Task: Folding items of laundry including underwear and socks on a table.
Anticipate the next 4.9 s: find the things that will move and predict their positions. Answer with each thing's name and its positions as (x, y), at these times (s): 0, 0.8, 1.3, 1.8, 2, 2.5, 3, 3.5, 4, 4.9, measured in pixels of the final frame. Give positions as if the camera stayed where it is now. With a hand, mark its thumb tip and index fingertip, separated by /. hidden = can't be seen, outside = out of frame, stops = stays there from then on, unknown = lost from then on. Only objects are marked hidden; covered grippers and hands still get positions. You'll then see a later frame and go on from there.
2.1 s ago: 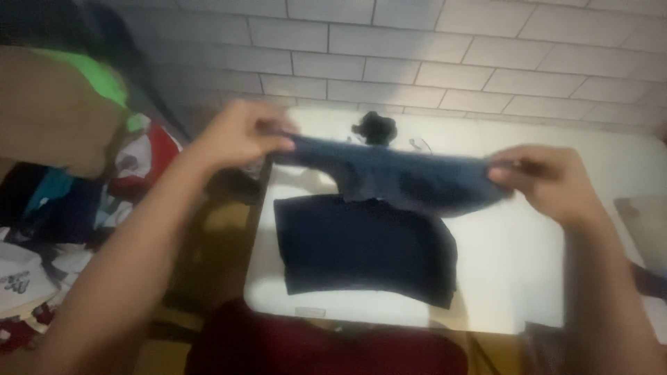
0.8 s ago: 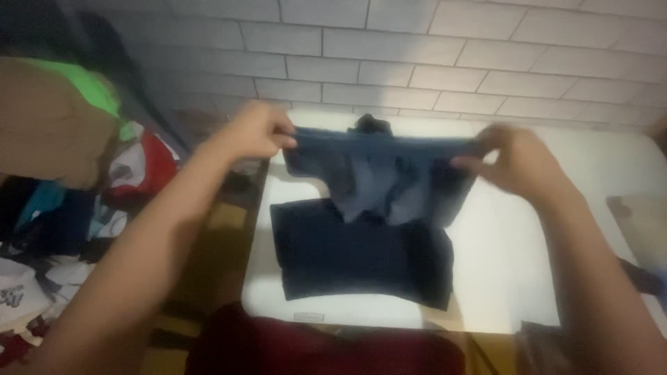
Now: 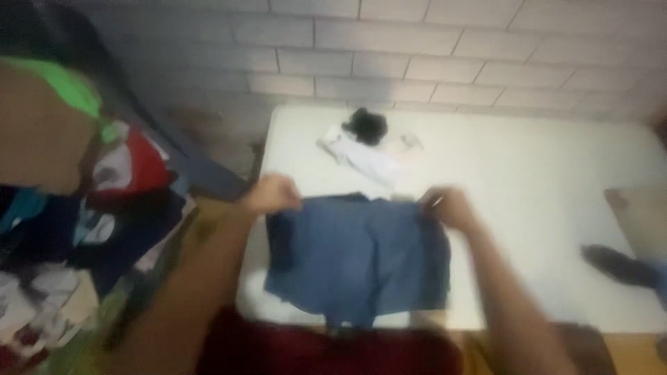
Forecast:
left hand: (298, 207)/(294, 200) (336, 212)/(329, 211) (348, 221)/(346, 219) (361, 224)/(362, 223) (378, 235)/(364, 221) (374, 252)/(368, 217) (371, 254)/(370, 218) (290, 220)/(301, 200) (287, 209)/(279, 223) (339, 299)/(327, 291)
right hand: (429, 210)/(424, 205) (392, 226)/(400, 226) (369, 221)/(368, 212) (415, 251)/(439, 250) (433, 254)/(437, 257) (445, 244)/(449, 237) (412, 213)/(417, 216) (349, 221)/(344, 208) (331, 237)/(327, 210) (325, 255)/(321, 219)

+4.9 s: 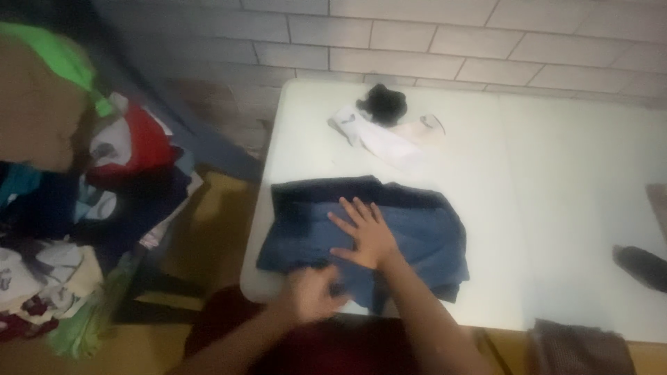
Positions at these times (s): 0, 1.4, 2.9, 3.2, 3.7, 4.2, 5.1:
left hand: (345, 302)/(333, 292) (345, 226)/(343, 217) (322, 221)/(331, 220) (312, 231)/(309, 228) (317, 227)/(316, 213) (301, 223)/(302, 223) (303, 219)/(306, 196)
right hand: (332, 253)/(330, 214) (335, 255)/(330, 217) (410, 231)/(409, 221) (409, 249)/(410, 232) (417, 239)/(416, 226) (431, 244)/(426, 238) (425, 240)/(424, 217)

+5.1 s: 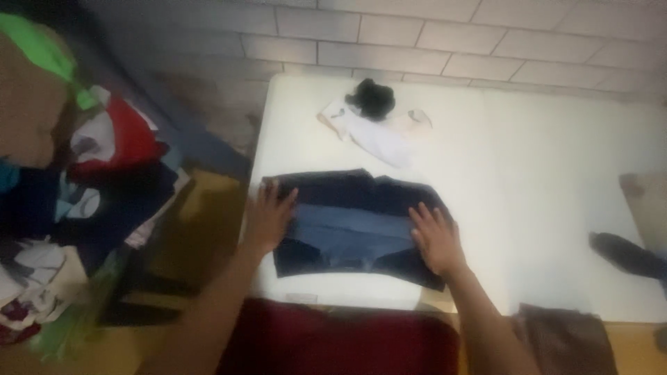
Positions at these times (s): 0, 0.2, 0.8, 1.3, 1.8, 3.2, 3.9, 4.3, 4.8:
blue boxer briefs: (352, 234) (356, 230) (359, 231) (378, 176) (363, 209) (372, 213) (371, 215) (366, 215) (354, 210)
left hand: (295, 212)/(297, 189) (293, 210)/(294, 198) (324, 226)/(328, 208) (338, 174)/(341, 171) (368, 258)/(369, 226) (378, 241)/(381, 232) (364, 249)/(380, 229) (358, 239)/(343, 230) (342, 214)/(324, 195)
right hand: (416, 230)/(414, 207) (419, 228)/(421, 206) (427, 233)/(424, 219) (465, 216)/(460, 212) (443, 230)/(432, 220) (388, 243)/(397, 209) (408, 228)/(408, 224) (383, 249)/(388, 236) (372, 239)/(379, 234)

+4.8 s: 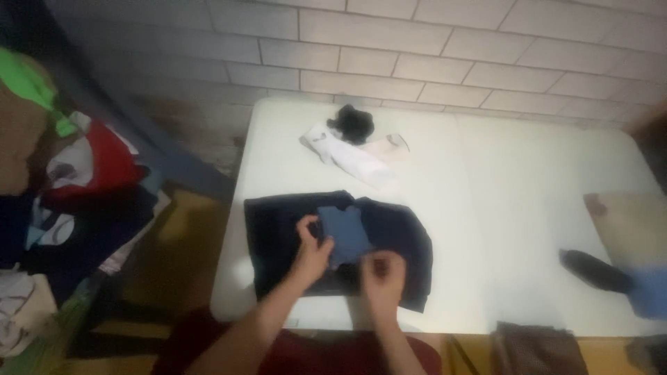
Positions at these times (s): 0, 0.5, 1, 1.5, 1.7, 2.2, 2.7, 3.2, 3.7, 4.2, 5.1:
blue boxer briefs: (344, 233) (352, 243) (351, 242) (357, 249) (365, 244) (355, 217) (360, 217) (367, 221) (374, 257) (380, 263) (351, 230)
left hand: (331, 238)/(315, 218) (340, 256)/(341, 225) (346, 251)/(330, 230) (344, 250)/(349, 239) (355, 245)/(348, 224) (352, 210)/(350, 206) (344, 227)/(335, 210) (341, 229)/(341, 202) (371, 268)/(373, 246) (364, 295)/(381, 262) (323, 228)/(329, 213)
right hand: (361, 262)/(368, 257) (376, 241)/(373, 233) (346, 261)/(346, 243) (361, 239)/(363, 241) (367, 237)/(365, 233) (380, 223)/(372, 217) (369, 230)/(383, 219) (389, 229)/(400, 216) (377, 236)/(371, 223) (353, 250)/(344, 244) (362, 231)/(369, 221)

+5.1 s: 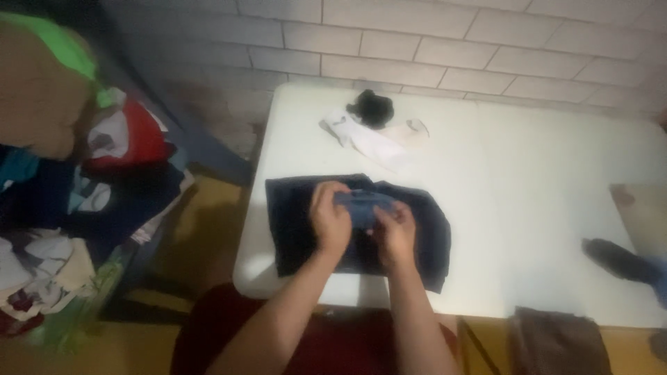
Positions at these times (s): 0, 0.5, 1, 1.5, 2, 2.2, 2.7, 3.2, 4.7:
blue boxer briefs: (364, 208) (375, 198) (357, 185) (352, 188) (362, 176) (351, 177) (346, 187) (383, 199) (622, 279)
left hand: (336, 206)/(343, 190) (355, 204)/(352, 175) (372, 198)/(364, 186) (368, 209)/(357, 193) (374, 194)/(371, 179) (363, 184)/(358, 174) (340, 166)/(351, 169) (370, 177)/(366, 166) (438, 193)/(443, 198)
right hand: (375, 210)/(382, 201) (402, 204)/(407, 190) (378, 205)/(384, 190) (377, 216)/(375, 201) (379, 200)/(390, 181) (372, 209)/(381, 183) (359, 217)/(371, 193) (398, 201)/(400, 193) (642, 274)/(660, 286)

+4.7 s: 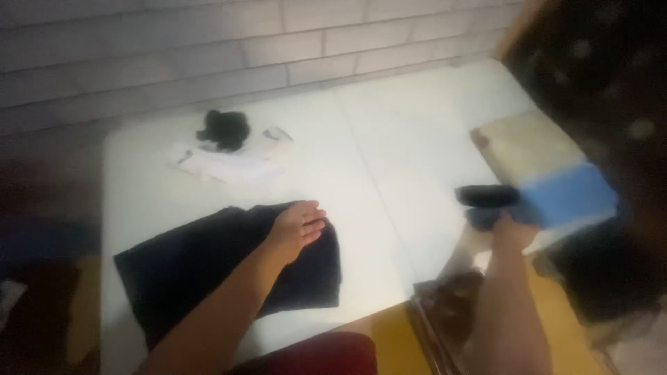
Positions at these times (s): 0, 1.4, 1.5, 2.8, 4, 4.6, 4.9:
bunch of white socks: outside outside outside outside hidden outside (84, 262)
left hand: (305, 205)/(317, 205) outside unknown
right hand: (506, 208)/(522, 211) outside outside outside outside outside (122, 246)/(118, 229)

